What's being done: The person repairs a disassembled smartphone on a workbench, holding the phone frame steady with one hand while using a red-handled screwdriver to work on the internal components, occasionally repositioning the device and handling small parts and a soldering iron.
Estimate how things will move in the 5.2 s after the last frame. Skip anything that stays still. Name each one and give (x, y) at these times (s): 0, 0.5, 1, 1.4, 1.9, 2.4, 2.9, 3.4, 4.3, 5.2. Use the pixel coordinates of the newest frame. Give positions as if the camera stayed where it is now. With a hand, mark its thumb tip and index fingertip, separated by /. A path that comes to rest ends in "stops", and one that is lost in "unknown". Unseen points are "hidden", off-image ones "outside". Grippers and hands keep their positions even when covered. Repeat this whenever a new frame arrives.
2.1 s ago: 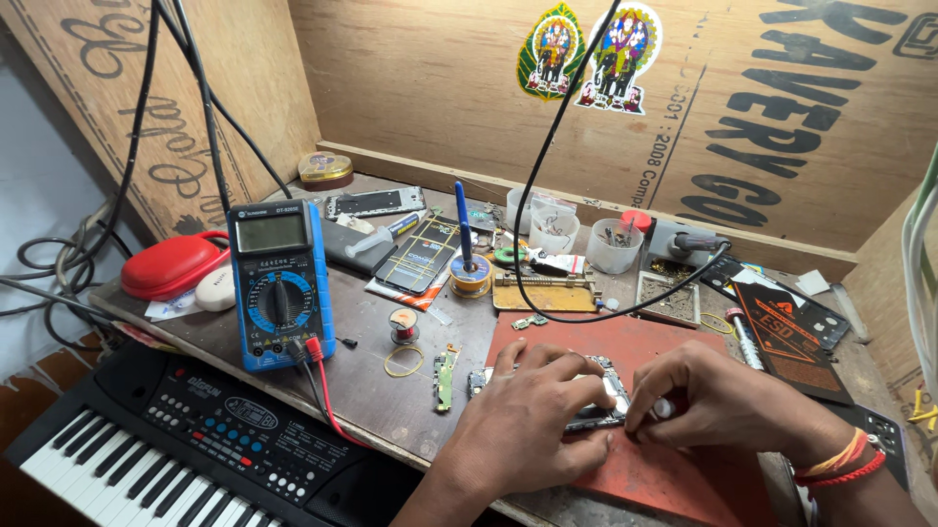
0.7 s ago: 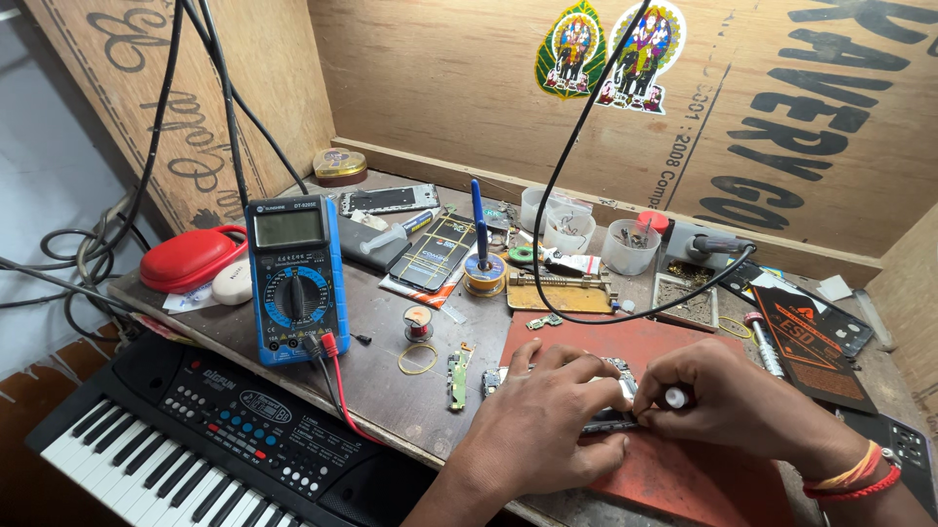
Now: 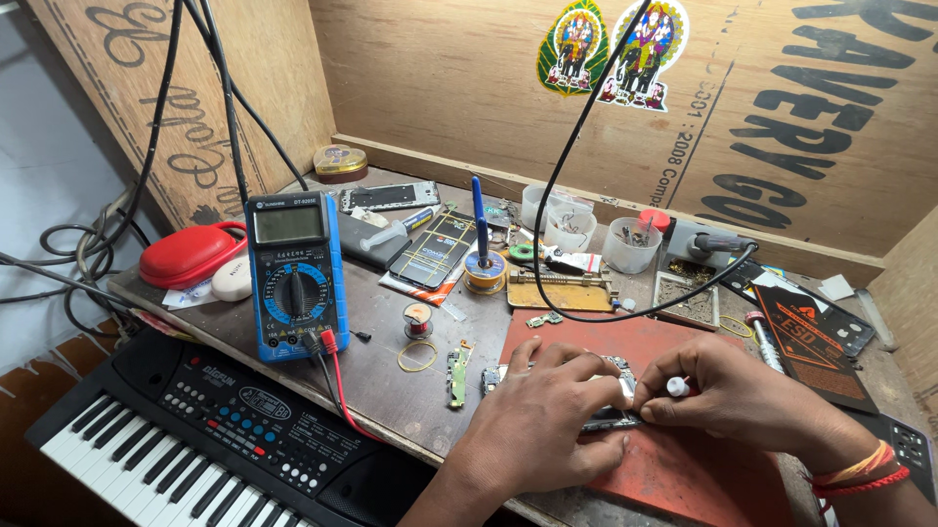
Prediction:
red-handled screwdriver: (679, 386) (682, 382) (681, 383) (680, 384) (679, 385) (698, 372) (700, 357) (687, 360) (680, 376) (680, 378)
right hand: (641, 413)/(633, 403) (633, 404)/(637, 399) (632, 408)/(635, 400) (634, 412)/(634, 399) (634, 408)/(636, 400) (687, 377)/(668, 366) (723, 354)/(717, 312) (706, 355)/(700, 312) (636, 399)/(652, 392) (649, 402)/(648, 386)

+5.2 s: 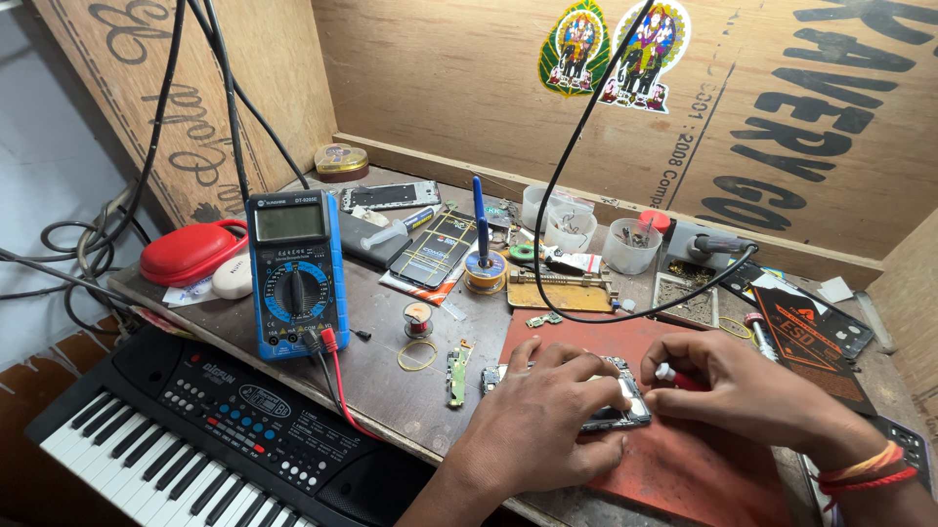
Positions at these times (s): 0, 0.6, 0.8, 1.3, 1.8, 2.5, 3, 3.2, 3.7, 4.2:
red-handled screwdriver: (679, 379) (701, 360) (712, 350) (678, 343) (666, 347) (661, 348) (661, 346) (661, 346) (659, 346) (669, 349)
right hand: (648, 403)/(647, 387) (710, 357)/(704, 325) (705, 368)/(710, 302) (685, 354)/(683, 287) (666, 355)/(665, 300) (659, 356)/(658, 301) (659, 358)/(656, 292) (658, 357)/(655, 292) (650, 363)/(650, 291) (660, 383)/(661, 306)

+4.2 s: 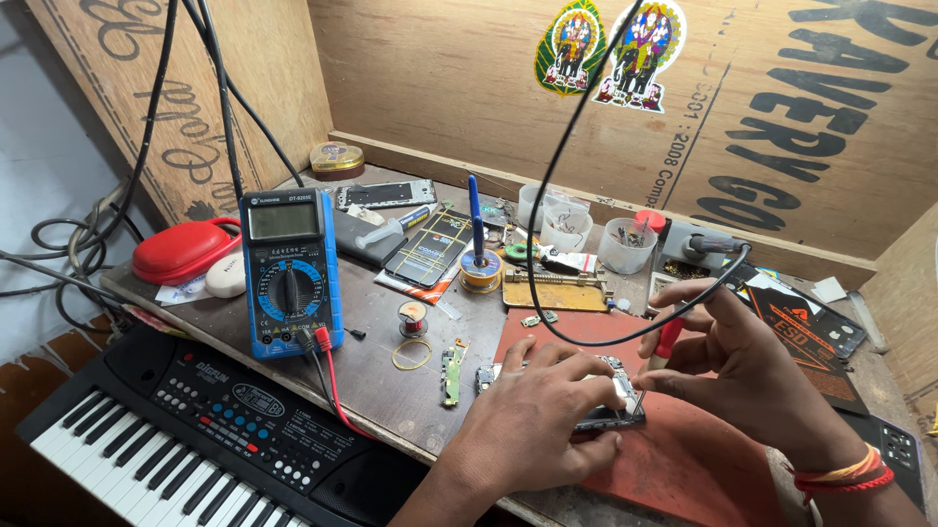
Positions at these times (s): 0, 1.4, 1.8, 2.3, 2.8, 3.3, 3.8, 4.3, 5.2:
red-handled screwdriver: (664, 348) (669, 375) (662, 373) (660, 371) (662, 370) (664, 369) (661, 369) (656, 368) (677, 359)
right hand: (655, 382)/(657, 306) (691, 364)/(698, 337) (675, 379)/(676, 339) (683, 371)/(684, 344) (685, 386)/(690, 347) (664, 372)/(692, 341) (671, 378)/(694, 346) (674, 365)/(674, 335) (690, 369)/(705, 328)

